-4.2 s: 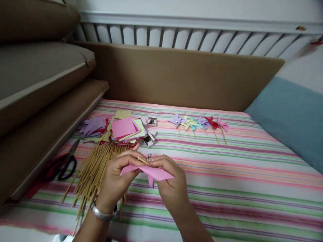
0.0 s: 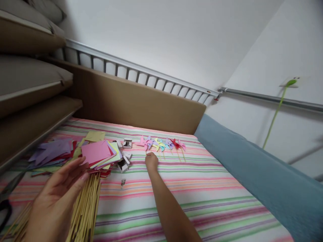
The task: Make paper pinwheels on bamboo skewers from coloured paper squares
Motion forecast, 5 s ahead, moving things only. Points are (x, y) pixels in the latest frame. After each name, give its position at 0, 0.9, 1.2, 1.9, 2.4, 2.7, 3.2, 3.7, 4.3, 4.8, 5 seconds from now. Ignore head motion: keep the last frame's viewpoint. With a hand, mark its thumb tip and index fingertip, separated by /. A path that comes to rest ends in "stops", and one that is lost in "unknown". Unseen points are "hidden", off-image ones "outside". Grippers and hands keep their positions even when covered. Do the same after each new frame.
pink paper square with diagonal cuts: (96, 152) (80, 158) (80, 158) (80, 200) (108, 178) (117, 177) (115, 178) (115, 181) (122, 180) (122, 181) (121, 185)
left hand: (88, 171)/(82, 158) (4, 182)/outside (2, 182)/outside (95, 175)/(101, 171) (107, 172)/(109, 165) (113, 173)/(116, 166) (111, 175)/(114, 168) (116, 178)/(114, 174) (121, 180)/(120, 177) (124, 184)/(120, 178) (123, 185)/(119, 177)
right hand: (147, 153)/(147, 154) (94, 166)/(93, 155) (97, 161)/(94, 158) (117, 190)/(108, 188) (122, 190)/(115, 187) (124, 192)/(116, 191) (122, 194)/(114, 192) (119, 192)/(117, 192) (125, 185)/(125, 188) (126, 185)/(125, 186) (131, 182)/(134, 170)

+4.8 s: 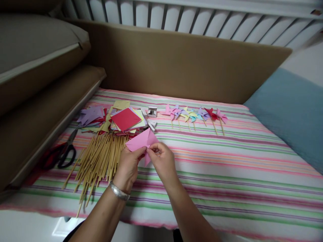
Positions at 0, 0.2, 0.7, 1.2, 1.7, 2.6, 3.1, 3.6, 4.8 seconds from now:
pink paper square with diagonal cuts: (144, 143) (144, 146) (151, 152) (150, 150) (137, 143) (143, 147) (142, 147) (148, 153) (153, 150)
left hand: (149, 146)/(144, 141) (147, 148)/(143, 140) (152, 151)/(149, 144) (151, 150)/(150, 148) (137, 143)/(136, 141) (145, 152)/(142, 152) (145, 153)/(144, 153) (146, 157)/(144, 158) (155, 151)/(155, 147)
right hand: (150, 148)/(150, 149) (155, 146)/(159, 136) (152, 151)/(153, 139) (152, 148)/(154, 138) (151, 148)/(152, 137) (144, 154)/(146, 155) (146, 153)/(147, 155) (151, 154)/(152, 136) (155, 147)/(163, 131)

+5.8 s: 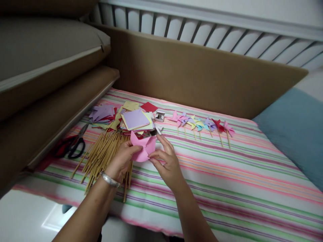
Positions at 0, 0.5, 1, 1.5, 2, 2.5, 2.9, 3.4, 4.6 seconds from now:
pink paper square with diagonal cuts: (143, 147) (149, 150) (150, 152) (154, 160) (160, 156) (157, 152) (143, 145) (140, 145) (149, 149)
left hand: (146, 147)/(145, 143) (152, 154)/(152, 152) (155, 155)/(154, 151) (154, 164)/(152, 165) (158, 155)/(155, 145) (160, 151)/(159, 149) (144, 143)/(142, 142) (141, 142)/(140, 140) (153, 149)/(151, 148)
right hand: (153, 157)/(149, 158) (153, 155)/(152, 156) (155, 155)/(153, 157) (159, 161)/(155, 145) (161, 155)/(163, 140) (159, 150)/(164, 140) (155, 152)/(157, 139) (151, 155)/(148, 144) (153, 153)/(153, 153)

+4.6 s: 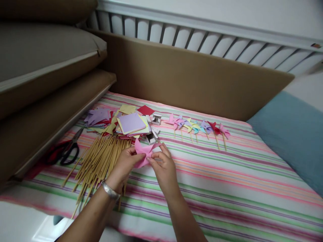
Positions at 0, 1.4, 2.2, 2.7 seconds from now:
pink paper square with diagonal cuts: (144, 153) (146, 156) (126, 143) (123, 143)
left hand: (148, 154)/(146, 152) (147, 157)/(146, 156) (129, 144)/(127, 142) (125, 145)/(123, 142)
right hand: (149, 157)/(149, 158) (155, 154)/(158, 145) (158, 155)/(155, 154) (151, 156)/(147, 156)

